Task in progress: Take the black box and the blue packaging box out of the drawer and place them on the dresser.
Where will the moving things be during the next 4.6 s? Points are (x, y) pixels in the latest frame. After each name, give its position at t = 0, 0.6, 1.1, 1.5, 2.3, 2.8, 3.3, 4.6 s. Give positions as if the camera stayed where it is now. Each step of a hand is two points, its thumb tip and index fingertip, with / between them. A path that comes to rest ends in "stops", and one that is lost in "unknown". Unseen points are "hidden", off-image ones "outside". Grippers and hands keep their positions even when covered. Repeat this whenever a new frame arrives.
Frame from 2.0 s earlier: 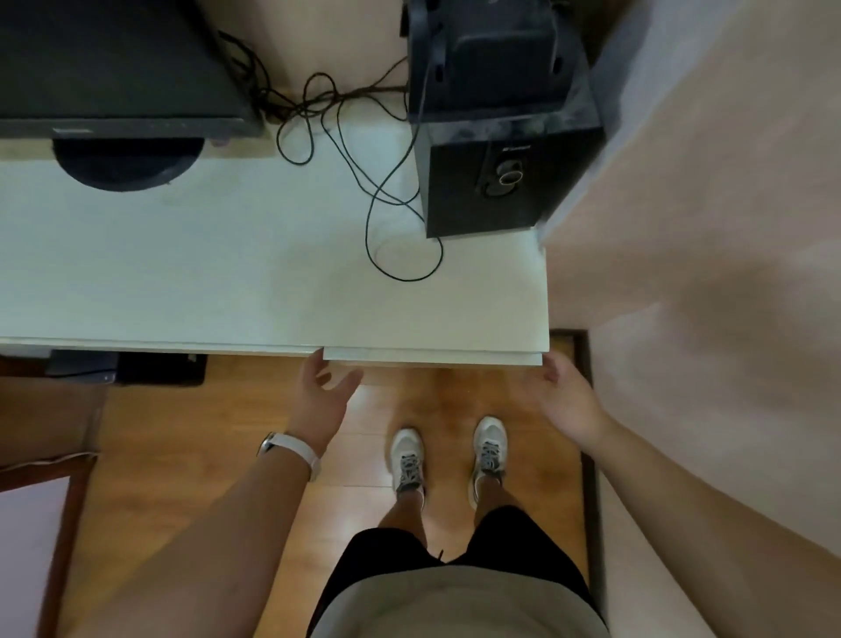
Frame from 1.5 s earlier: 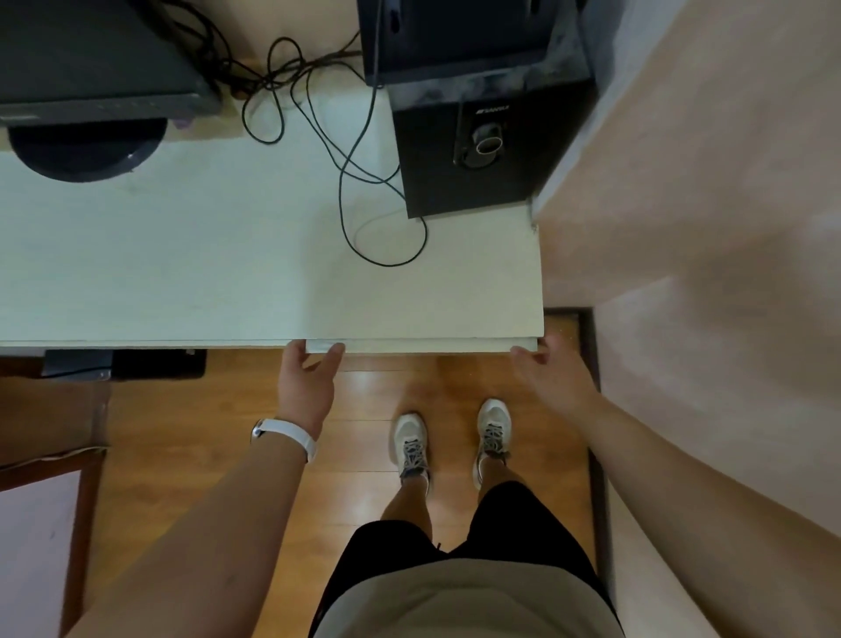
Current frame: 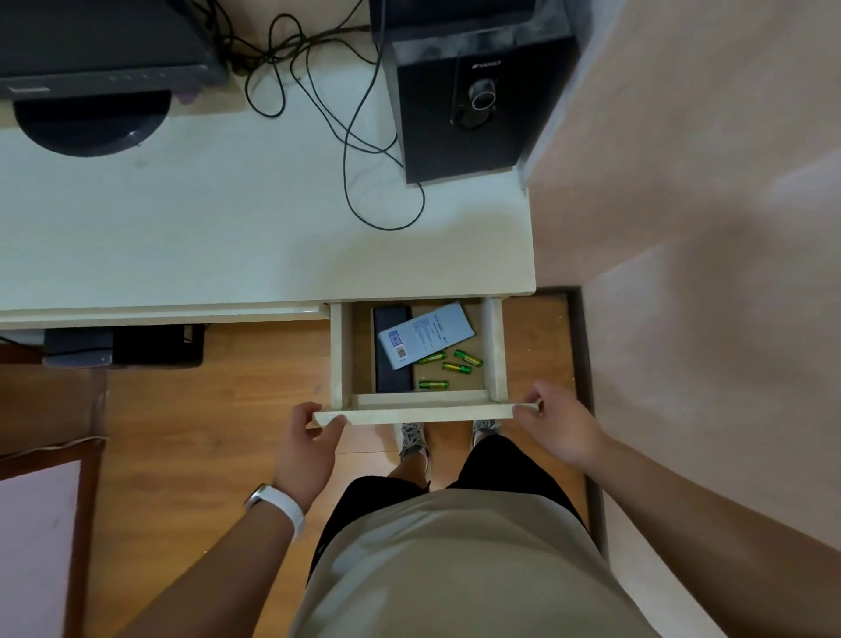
black box sleeve: (393, 350) (393, 350) (392, 353) (397, 346) (364, 382) (193, 497) outside outside
light blue packaging box: (426, 335) (420, 332) (424, 330) (444, 343) (458, 316) (254, 436) outside outside
left hand: (341, 418)/(325, 408) (403, 374)/(378, 355) (408, 366)/(376, 347) (404, 358)/(389, 355) (374, 401)/(372, 396) (190, 549)/(182, 540) outside outside
right hand: (514, 409)/(525, 408) (438, 351)/(430, 312) (430, 360)/(431, 312) (451, 355)/(453, 336) (463, 321)/(465, 304) (272, 430)/(263, 412) outside outside

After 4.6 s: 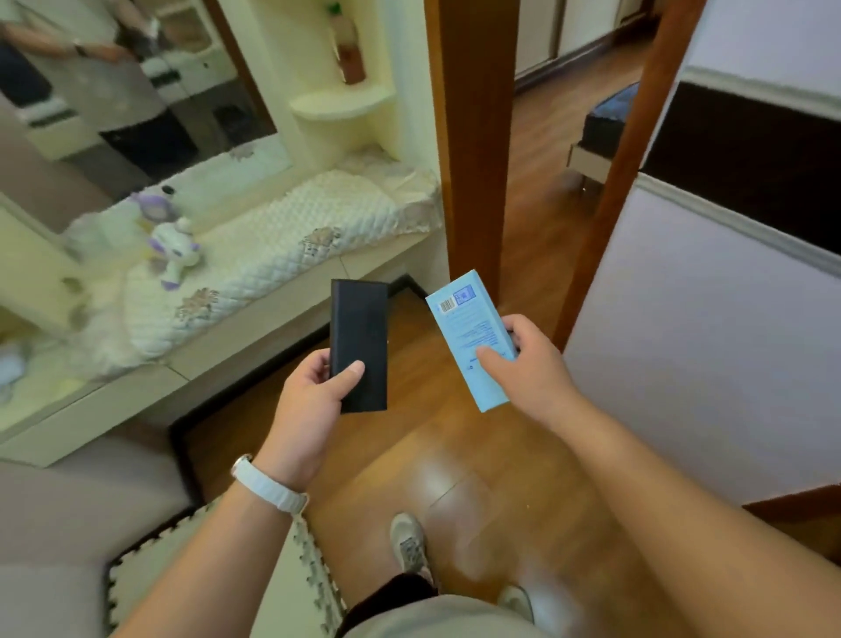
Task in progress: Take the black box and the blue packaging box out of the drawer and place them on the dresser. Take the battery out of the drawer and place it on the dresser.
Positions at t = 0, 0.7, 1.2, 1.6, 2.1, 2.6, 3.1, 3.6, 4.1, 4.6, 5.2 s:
black box sleeve: (359, 345) (227, 263) (221, 233) (238, 195) (245, 214) (248, 234) (251, 237) (243, 226) (244, 227) (244, 227) hidden
light blue packaging box: (476, 339) (328, 242) (307, 205) (305, 173) (304, 188) (294, 209) (294, 221) (287, 213) (285, 211) (285, 211) hidden
left hand: (360, 359)/(356, 348) (220, 264)/(220, 258) (218, 229)/(217, 228) (238, 189)/(236, 188) (244, 207)/(243, 208) (245, 227)/(244, 229) (248, 231)/(244, 231) (237, 222)/(226, 222) (215, 226)/(204, 233) (196, 269)/(177, 278) (240, 487)/(208, 518)
right hand: (473, 345)/(485, 330) (314, 235)/(320, 226) (296, 195)/(301, 189) (299, 158)/(302, 155) (298, 173)/(301, 172) (283, 197)/(289, 195) (283, 208)/(290, 207) (278, 193)/(281, 193) (238, 197)/(237, 206) (205, 233)/(186, 242) (247, 414)/(212, 439)

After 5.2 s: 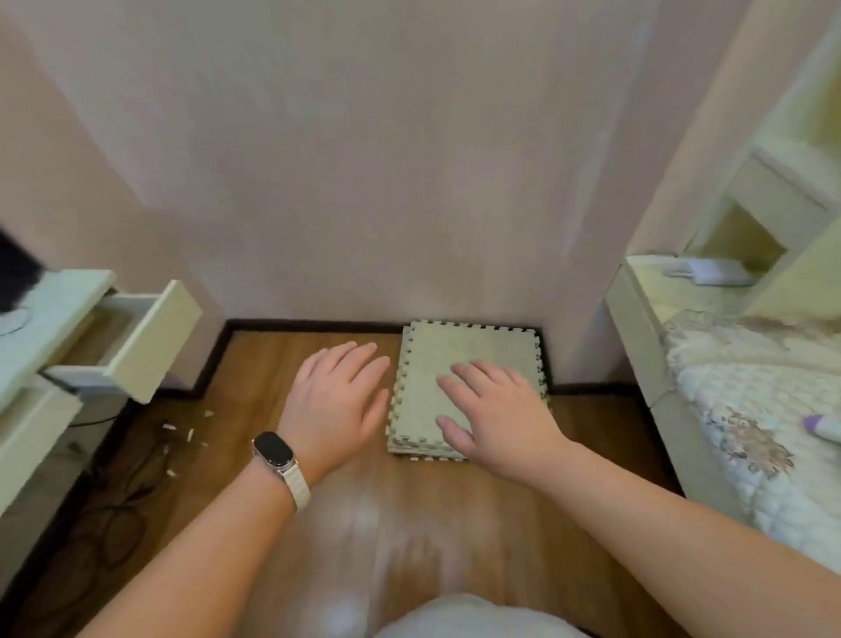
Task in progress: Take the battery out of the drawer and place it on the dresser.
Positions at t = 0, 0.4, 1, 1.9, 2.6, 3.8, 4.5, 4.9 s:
bunch of green and gold batteries: hidden hidden hidden (149, 337) (149, 337) (156, 337) (104, 334) (90, 343)
left hand: (379, 392)/(379, 367) (198, 430)/(198, 402) (134, 324)/(130, 320) (65, 317)/(64, 311) (101, 309)/(105, 315) (156, 336)/(162, 339) (108, 333)/(115, 336) (96, 345)/(101, 345)
right hand: (443, 421)/(449, 388) (265, 415)/(275, 383) (190, 295)/(189, 285) (96, 280)/(105, 277) (121, 296)/(125, 299) (157, 303)/(161, 303) (134, 319)/(139, 323) (149, 331)/(158, 331)

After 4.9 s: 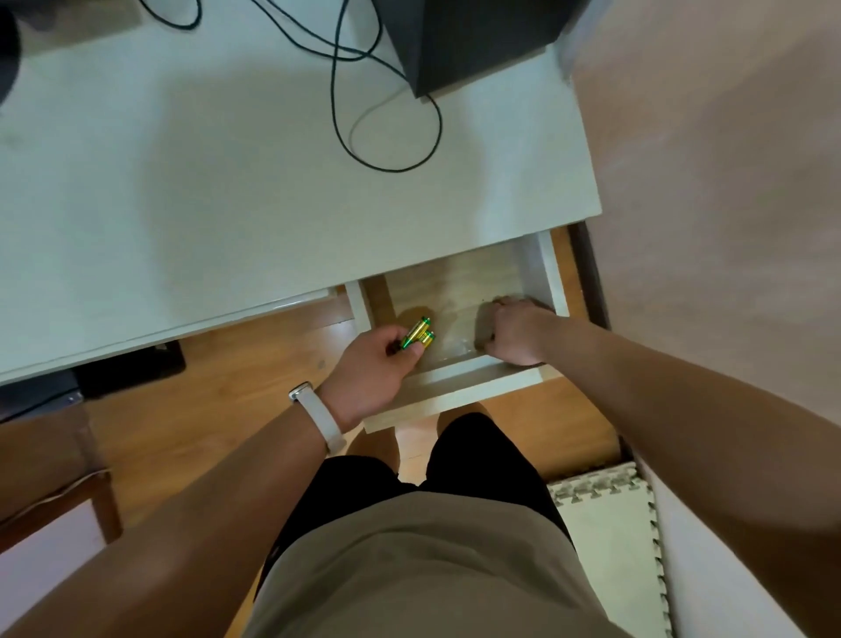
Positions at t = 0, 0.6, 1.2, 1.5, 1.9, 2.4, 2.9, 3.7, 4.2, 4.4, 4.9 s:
bunch of green and gold batteries: (417, 334) (416, 343) (456, 339) (502, 358) (698, 600) outside outside outside outside outside outside
bunch of green and gold batteries: hidden (501, 341) (541, 351) (588, 399) (764, 636) outside outside outside outside outside outside
left hand: (418, 342)/(422, 349) (418, 351)/(423, 353) (455, 346)/(464, 357) (494, 363)/(496, 381) (669, 574)/(675, 592) outside outside outside outside outside outside
right hand: (489, 342)/(500, 321) (506, 346)/(490, 342) (527, 360)/(522, 348) (577, 406)/(576, 382) outside/(780, 636) outside outside outside outside outside outside

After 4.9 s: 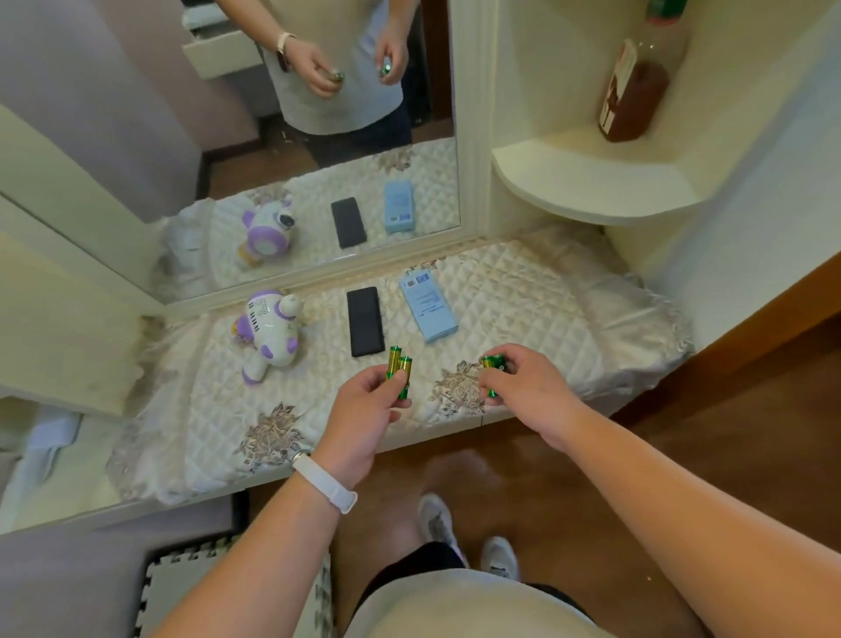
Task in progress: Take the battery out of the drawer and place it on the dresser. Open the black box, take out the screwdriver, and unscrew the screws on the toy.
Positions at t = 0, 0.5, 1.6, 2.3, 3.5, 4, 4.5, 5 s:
black box sleeve: (365, 321) (365, 321) (365, 321) (365, 321) (382, 251) (386, 259) (360, 248) (347, 261)
bunch of green and gold batteries: (398, 368) (404, 340) (422, 360) stops
bunch of green and gold batteries: (491, 370) (453, 333) (435, 361) stops
black screwdriver bit tray: hidden hidden hidden hidden hidden (381, 197) (325, 199) (294, 227)
left hand: (399, 373)/(410, 373) (406, 341)/(413, 346) (409, 360)/(410, 360) (352, 324)/(346, 323) (364, 218)/(370, 253) (374, 231)/(379, 232) (312, 200)/(320, 204) (289, 232)/(295, 233)
right hand: (481, 374)/(478, 362) (443, 338)/(442, 333) (444, 352)/(443, 346) (366, 311)/(381, 304) (377, 208)/(379, 239) (387, 229)/(379, 222) (363, 241)/(373, 254) (372, 273)/(370, 277)

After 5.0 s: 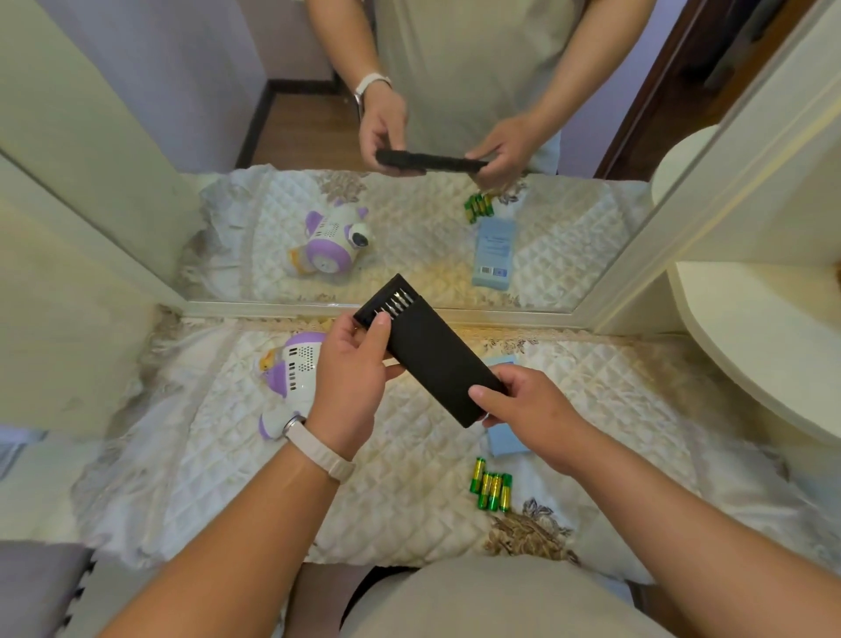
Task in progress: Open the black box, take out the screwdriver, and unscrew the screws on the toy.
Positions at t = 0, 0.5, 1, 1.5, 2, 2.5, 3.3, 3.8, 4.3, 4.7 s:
black box sleeve: (442, 360) (471, 372) (495, 372) (536, 414) (434, 357) (421, 370) hidden hidden (452, 338) (452, 338)
black screwdriver bit tray: (389, 305) (405, 303) (442, 293) (405, 314) (380, 373) (374, 407) (472, 376) (482, 363) (490, 352) (486, 366)
left hand: (381, 312)/(388, 314) (387, 293)/(395, 304) (443, 308)/(453, 306) (388, 301)/(397, 298) (362, 353)/(371, 343) (356, 391)/(365, 382) (457, 373)/(472, 346) (469, 357)/(483, 331) (478, 346)/(492, 324) (475, 358)/(489, 340)
right hand: (472, 390)/(466, 393) (502, 400)/(499, 404) (507, 385)/(511, 389) (545, 425)/(551, 433) (451, 364)/(441, 360) (440, 385)/(435, 373) (480, 374)/(471, 355) (494, 353)/(481, 341) (498, 342)/(491, 331) (493, 355)/(489, 352)

